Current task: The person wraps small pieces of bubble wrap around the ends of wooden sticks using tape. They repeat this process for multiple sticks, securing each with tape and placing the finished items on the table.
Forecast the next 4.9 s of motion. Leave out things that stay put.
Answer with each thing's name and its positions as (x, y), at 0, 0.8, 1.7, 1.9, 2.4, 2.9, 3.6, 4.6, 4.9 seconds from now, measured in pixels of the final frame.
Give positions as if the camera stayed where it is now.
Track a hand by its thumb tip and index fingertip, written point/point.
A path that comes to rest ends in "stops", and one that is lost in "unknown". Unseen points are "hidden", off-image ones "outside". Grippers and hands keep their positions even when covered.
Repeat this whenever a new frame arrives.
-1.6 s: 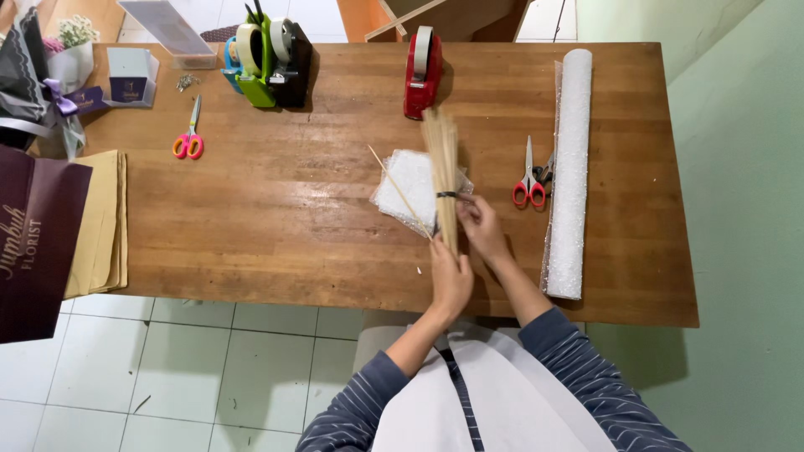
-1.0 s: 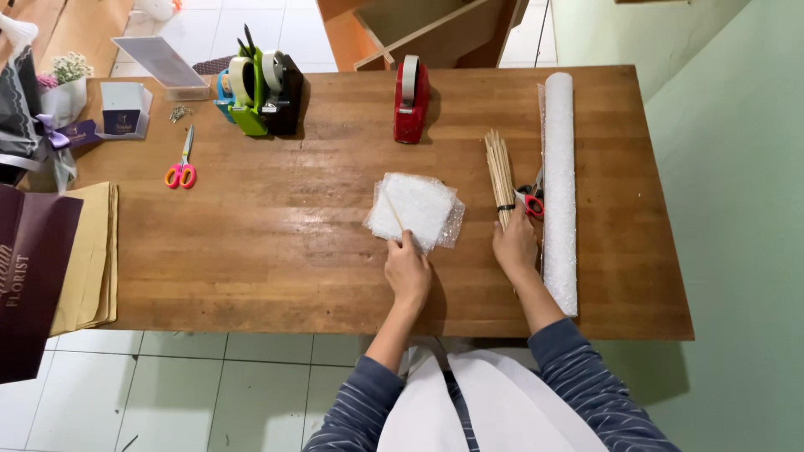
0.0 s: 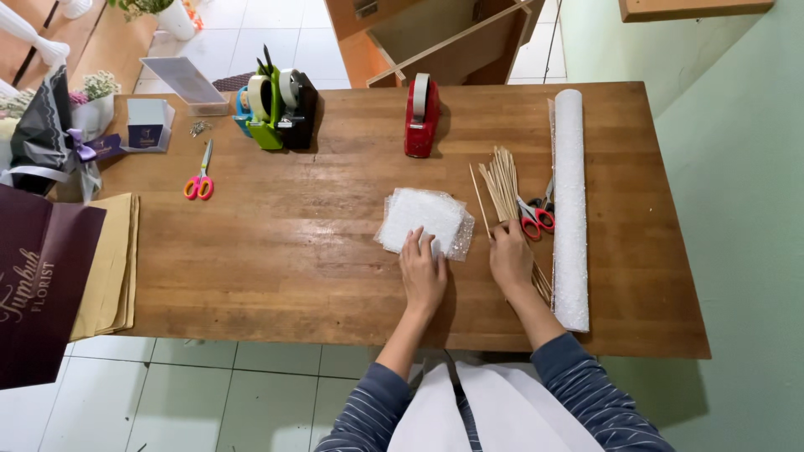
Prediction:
bundle of wooden sticks: (509, 208) (523, 206) (525, 219) (525, 219) (525, 219) (525, 219) (525, 219) (532, 229) (535, 229)
single wooden stick: (486, 226) (487, 260) (487, 260) (487, 260) (487, 260) (487, 260) (506, 282) stops
red tape dispenser: (421, 117) (421, 117) (422, 122) (421, 127) (459, 180) (471, 214) (471, 214) (498, 205) (501, 205)
roll of bubble wrap: (569, 207) (569, 207) (569, 207) (569, 207) (569, 207) (569, 207) (569, 207) (586, 213) (600, 215)
stack of bubble wrap squares: (425, 223) (425, 223) (425, 223) (425, 223) (425, 223) (408, 219) (421, 242) (428, 245) (428, 247)
left hand: (442, 257)/(434, 238) (443, 248)/(436, 228) (439, 239)/(426, 220) (438, 235)/(424, 216) (428, 242)/(412, 223) (433, 251)/(420, 233) (430, 273)/(429, 266) (441, 288)/(436, 273) (443, 286)/(434, 277)
right hand: (492, 243)/(491, 235) (493, 225)/(502, 225) (421, 152)/(428, 137) (430, 157)/(432, 143) (474, 211)/(472, 195) (486, 270)/(502, 265) (501, 252)/(500, 247) (494, 239)/(520, 223) (499, 237)/(523, 224)

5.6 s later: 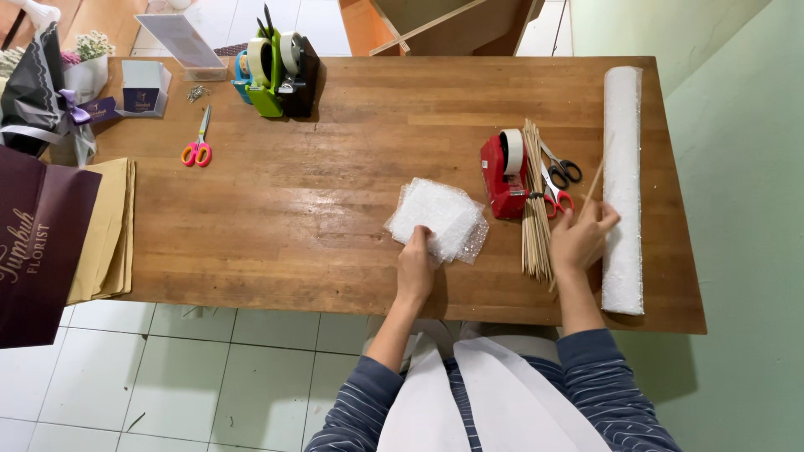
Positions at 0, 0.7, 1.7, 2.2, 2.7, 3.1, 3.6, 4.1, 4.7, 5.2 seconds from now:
single wooden stick: (583, 213) (599, 195) (532, 210) (536, 212) (518, 202) (523, 200) (514, 212) (520, 226) (528, 200) (523, 212)
roll of bubble wrap: (622, 188) (595, 181) (601, 187) stops
stack of bubble wrap squares: (437, 220) (449, 219) (453, 222) (438, 219) stops
small piece of bubble wrap: hidden (446, 220) (394, 202) (451, 228) (455, 229) (447, 226) (442, 218) (453, 218) (442, 217) (441, 216)
left hand: (425, 247)/(429, 234) (447, 233)/(438, 231) (393, 212)/(404, 206) (435, 238)/(434, 219) (446, 234)/(448, 219) (435, 221)/(428, 207) (438, 213)/(428, 221) (455, 217)/(440, 211) (436, 212)/(425, 212) (440, 225)/(424, 225)
right hand: (567, 212)/(580, 204) (572, 214)/(594, 196) (483, 224)/(503, 203) (500, 197)/(522, 189) (483, 205)/(503, 197) (518, 200)/(541, 170) (500, 221)/(495, 188) (519, 232)/(504, 187) (515, 212)/(485, 188) (494, 206)/(475, 207)

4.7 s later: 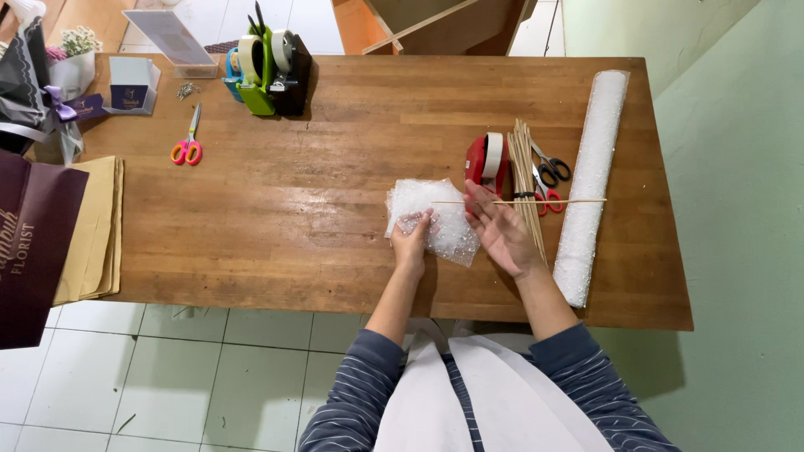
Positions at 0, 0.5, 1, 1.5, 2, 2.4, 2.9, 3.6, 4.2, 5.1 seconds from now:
single wooden stick: (518, 201) (513, 213) (515, 217) (522, 226) (515, 221) (510, 219) (510, 216) (477, 215) (423, 215) (400, 220)
small piece of bubble wrap: (435, 217) (434, 216) (434, 214) (434, 211) (433, 207) (442, 217) (446, 222) (453, 220) (466, 225) (464, 217)
left hand: (429, 212)/(418, 212) (433, 225)/(417, 225) (432, 217)/(427, 202) (433, 212)/(429, 199) (430, 209)/(426, 195) (423, 211)/(421, 205) (428, 213)/(430, 206) (428, 217)/(433, 204) (439, 229)/(442, 211) (435, 219)/(436, 201)
right hand: (506, 212)/(477, 189) (486, 206)/(467, 208) (482, 210)/(471, 214) (485, 211)/(473, 219) (480, 208)/(469, 216) (477, 209)/(465, 214) (481, 208)/(469, 211) (496, 210)/(478, 199) (501, 209)/(489, 209) (483, 206)/(477, 208)

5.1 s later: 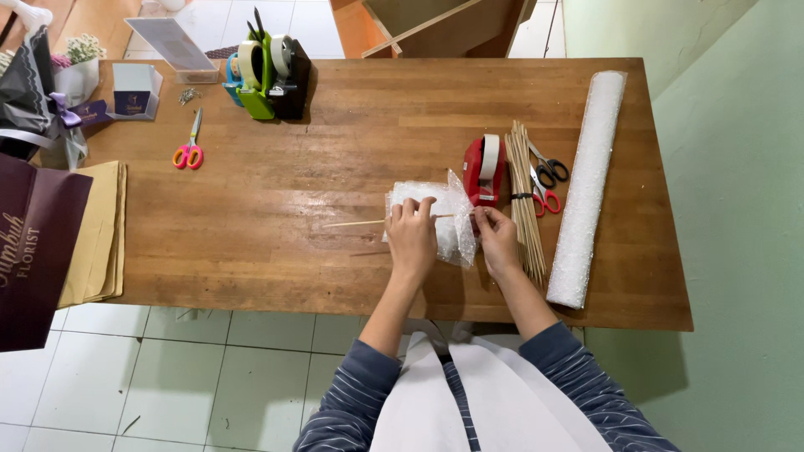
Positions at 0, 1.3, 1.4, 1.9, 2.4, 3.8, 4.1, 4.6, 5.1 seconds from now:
single wooden stick: (397, 221) (399, 259) (398, 260) (401, 262) (406, 266) (406, 266) (404, 264) (402, 263) (396, 261)
left hand: (432, 220)/(433, 201) (440, 228)/(439, 223) (437, 229)/(439, 220) (440, 230)/(441, 222) (444, 223)/(443, 214) (449, 222)/(448, 223) (450, 227)/(453, 223) (446, 225)/(450, 226) (443, 221)/(449, 225)
right hand: (479, 206)/(474, 208) (465, 219)/(466, 219) (465, 216)/(463, 214) (476, 212)/(466, 211) (466, 220)/(456, 216) (450, 213)/(456, 210) (451, 216)/(456, 212) (440, 227)/(439, 217) (448, 210)/(453, 217)

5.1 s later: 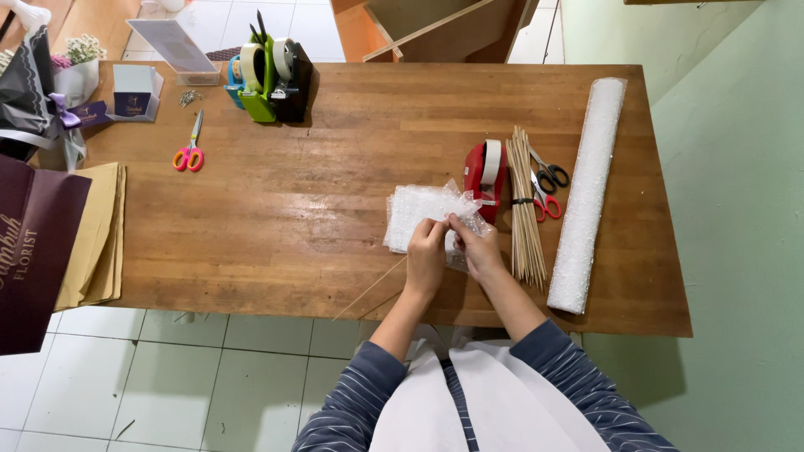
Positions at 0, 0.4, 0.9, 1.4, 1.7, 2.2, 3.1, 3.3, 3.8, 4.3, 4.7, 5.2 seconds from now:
single wooden stick: (397, 266) (398, 264) (394, 269) (393, 269) (392, 269) (391, 268) (390, 269) (390, 269) (390, 269) (389, 268) (412, 267) (415, 278)
small piece of bubble wrap: (466, 211) (464, 214) (453, 237) (455, 237) (455, 237) (457, 236) (454, 234) (454, 234) (452, 228) (448, 224) (452, 201) (452, 202)
left hand: (444, 226)/(450, 230) (445, 226)/(448, 228) (435, 224)/(434, 225) (433, 222)/(431, 222) (433, 222)/(431, 222) (433, 221)/(430, 222) (432, 221)/(431, 222) (432, 220)/(431, 222) (431, 221)/(431, 223) (431, 218)/(431, 220) (444, 213)/(445, 214) (445, 216)/(447, 219)
right hand: (449, 215)/(454, 221) (455, 215)/(460, 224) (476, 210)/(498, 197) (503, 194)/(493, 195) (498, 196)/(494, 197) (516, 203)/(501, 210) (492, 209)/(501, 218) (489, 207)/(499, 218) (493, 208)/(496, 220) (493, 214)/(497, 226) (444, 219)/(457, 228) (441, 220)/(457, 228)

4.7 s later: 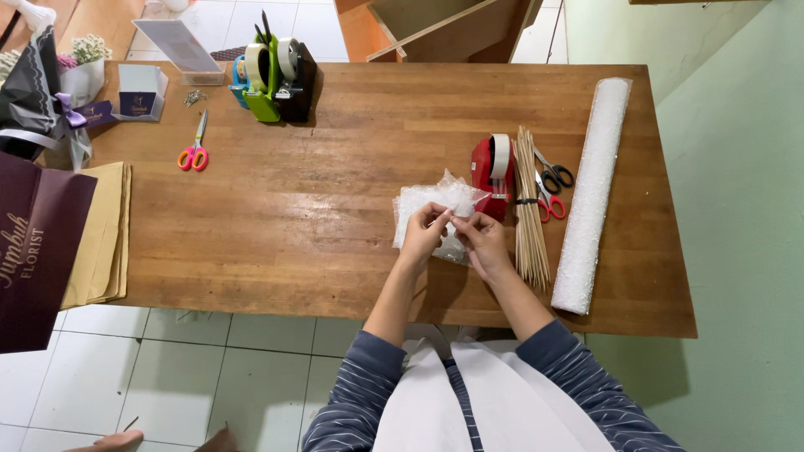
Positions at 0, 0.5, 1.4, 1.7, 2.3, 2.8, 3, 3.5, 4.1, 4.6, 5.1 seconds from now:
single wooden stick: (417, 266) (420, 277) (418, 278) (418, 277) (415, 274) (419, 275) (419, 275) (401, 273) (398, 264) stops
small piece of bubble wrap: (457, 201) (457, 202) (459, 206) (458, 207) (439, 202) (461, 198) (461, 197) (468, 208) (472, 209) stops
left hand: (449, 212)/(450, 214) (450, 216)/(452, 218) (446, 220)/(448, 224) (447, 219)/(450, 222) (434, 209)/(436, 210) (449, 211)/(455, 215) (448, 212)/(452, 213) (454, 220)/(456, 224) (450, 219)/(448, 217) (453, 218)/(452, 220) (462, 226)/(458, 229)
right hand: (449, 219)/(462, 227) (446, 220)/(462, 227) (444, 226)/(454, 222) (444, 223)/(456, 215) (451, 218)/(455, 217) (450, 212)/(457, 212) (449, 211)/(456, 212) (450, 213)/(454, 206) (449, 206)/(453, 206) (453, 207)/(459, 210) (455, 207)/(463, 210)

